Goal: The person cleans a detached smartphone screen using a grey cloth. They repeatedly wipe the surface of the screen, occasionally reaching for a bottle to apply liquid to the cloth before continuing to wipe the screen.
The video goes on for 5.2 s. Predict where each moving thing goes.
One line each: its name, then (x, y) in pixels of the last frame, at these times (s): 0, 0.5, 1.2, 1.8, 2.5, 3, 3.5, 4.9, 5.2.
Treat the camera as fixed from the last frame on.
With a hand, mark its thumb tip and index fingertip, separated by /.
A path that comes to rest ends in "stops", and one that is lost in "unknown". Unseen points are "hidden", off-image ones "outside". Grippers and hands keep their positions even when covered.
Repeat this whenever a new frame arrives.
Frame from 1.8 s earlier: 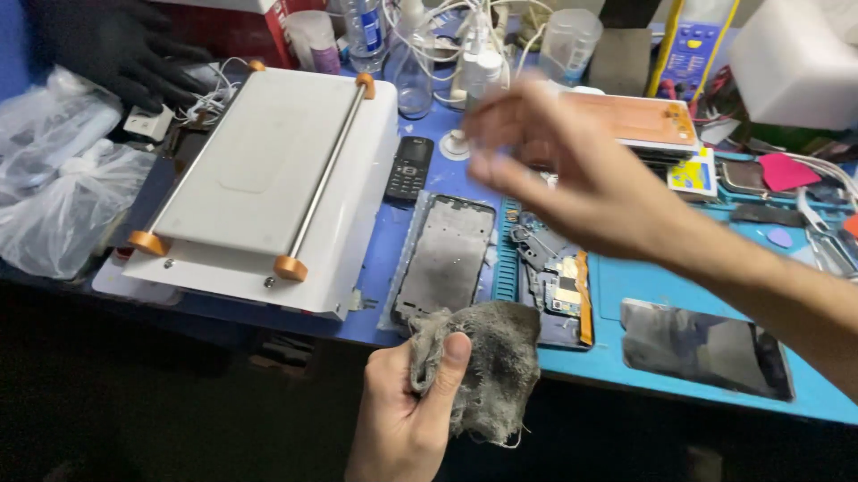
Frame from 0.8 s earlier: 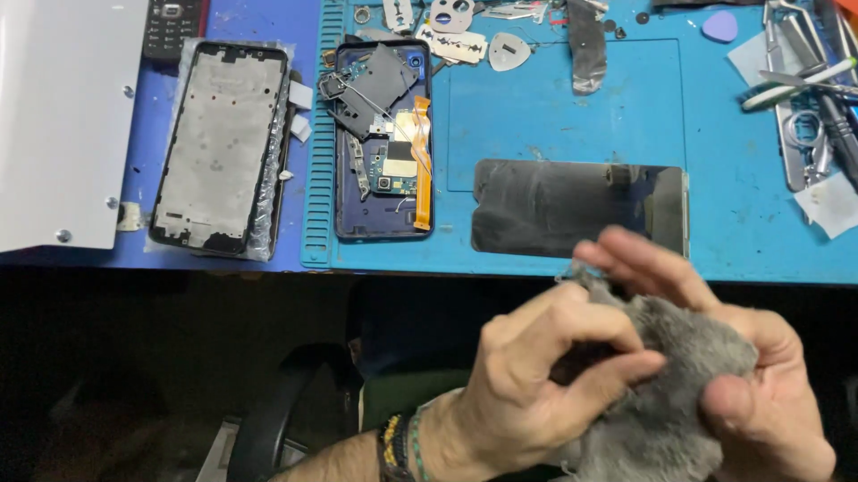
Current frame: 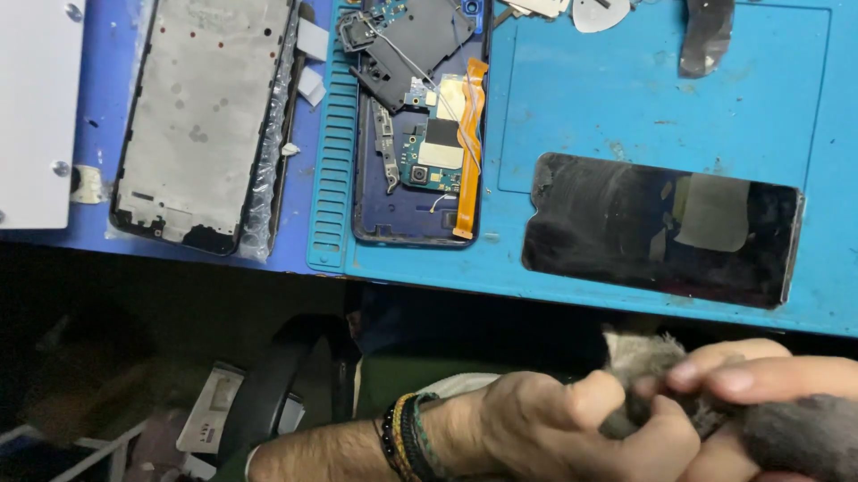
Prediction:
grey cleaning cloth: (697, 399) (700, 306) (631, 265) (595, 250) (581, 240) (573, 249) (584, 234) (578, 199) (581, 206)
left hand: (645, 393)/(688, 408) (613, 309)/(628, 301) (598, 297)/(608, 303) (594, 304)/(607, 302) (595, 307)/(612, 302) (596, 304)/(611, 300) (598, 304)/(615, 300) (595, 312)/(609, 304) (593, 311)/(611, 302)
right hand: (744, 434)/(730, 375) (700, 327)/(693, 267) (646, 304)/(618, 276) (646, 294)/(613, 262) (641, 289)/(600, 250) (640, 290)/(598, 253) (648, 293)/(601, 245) (625, 258)/(589, 222) (618, 256)/(591, 227)

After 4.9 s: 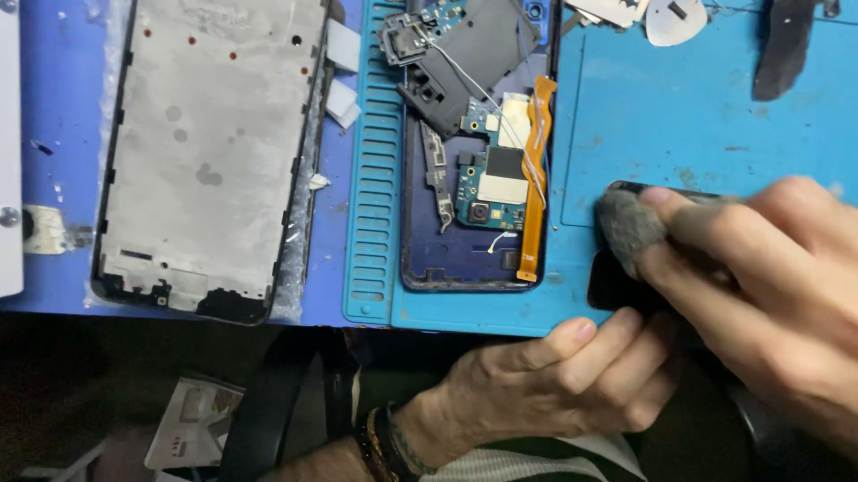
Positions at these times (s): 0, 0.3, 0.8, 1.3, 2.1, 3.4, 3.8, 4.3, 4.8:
grey cleaning cloth: (630, 230) (634, 240) (654, 246) (657, 246) (642, 238) (640, 207) (679, 229) (698, 234) (685, 235)
right hand: (682, 298)/(646, 260) (675, 297)/(650, 267) (697, 276)/(662, 264) (691, 291)/(666, 270) (679, 274)/(647, 243) (685, 286)/(647, 241) (721, 272)/(674, 245) (723, 271)/(683, 248) (720, 281)/(677, 248)

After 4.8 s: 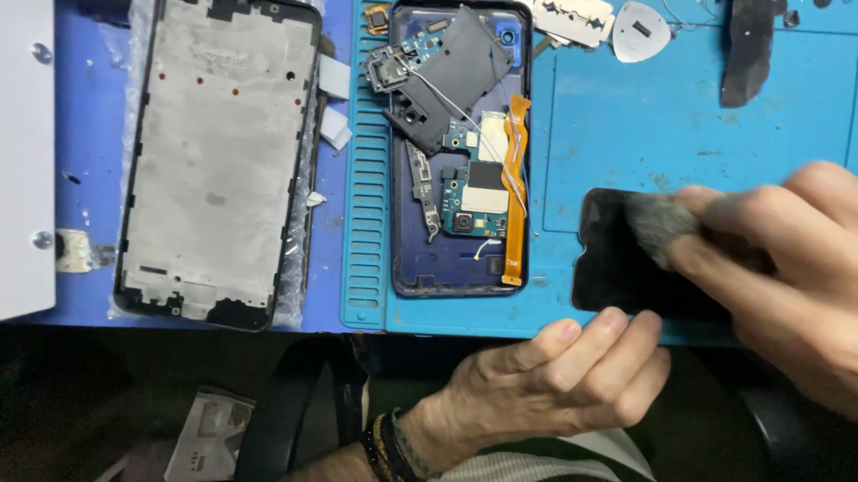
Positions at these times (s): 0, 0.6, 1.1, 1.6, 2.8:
right hand: (698, 266)/(653, 236) (702, 248)/(670, 238) (687, 249)/(676, 241) (689, 242)/(682, 223) (688, 244)/(670, 232)

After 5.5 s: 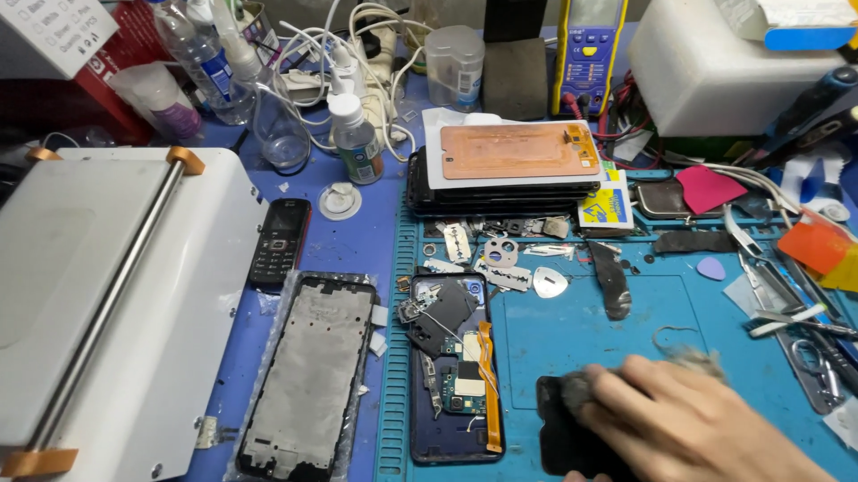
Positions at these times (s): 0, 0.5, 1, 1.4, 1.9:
grey cleaning cloth: (582, 392) (598, 393) (609, 425) (584, 422) (592, 424)
right hand: (597, 449)/(589, 404) (639, 424)/(613, 406) (659, 469)/(612, 427) (633, 453)/(599, 426) (644, 458)/(609, 438)

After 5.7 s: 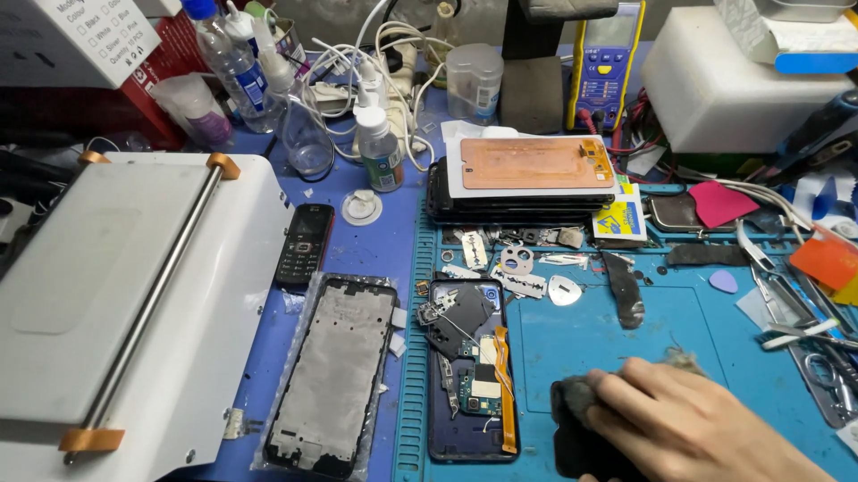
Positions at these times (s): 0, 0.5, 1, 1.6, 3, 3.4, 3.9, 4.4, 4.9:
grey cleaning cloth: (579, 396) (591, 394) (597, 425) (590, 415) (622, 425) (594, 420) stops
right hand: (614, 427)/(600, 409) (623, 434)/(602, 403) (647, 459)/(610, 431) (638, 446)/(601, 419) (677, 462)/(636, 437) (648, 455)/(613, 434) (633, 442)/(607, 430) (638, 446)/(608, 429) (631, 444)/(605, 430)

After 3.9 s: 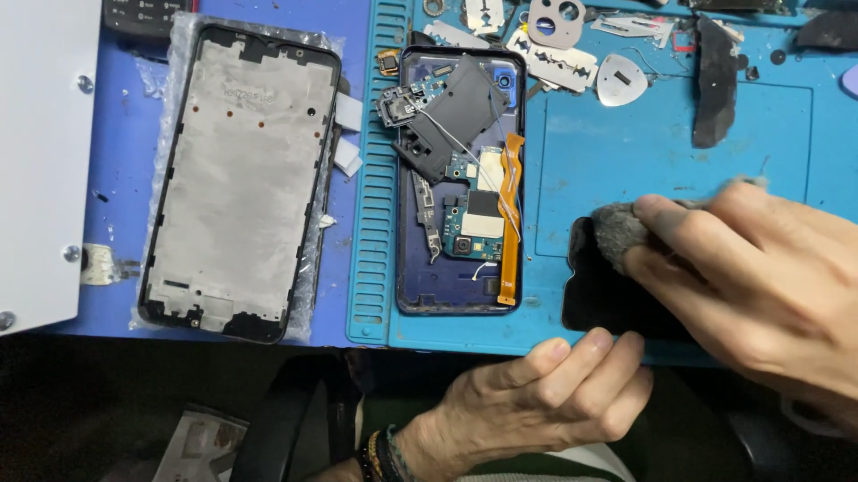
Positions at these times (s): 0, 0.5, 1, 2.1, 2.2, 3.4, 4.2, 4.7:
grey cleaning cloth: (618, 233) (617, 232) (620, 235) (630, 242) (635, 243) (614, 242) (658, 249) (655, 251)
right hand: (671, 264)/(641, 247) (673, 267)/(641, 246) (670, 267)/(642, 249) (671, 281)/(650, 259) (674, 276)/(650, 255) (664, 273)/(637, 256) (698, 278)/(672, 262) (694, 291)/(671, 268)

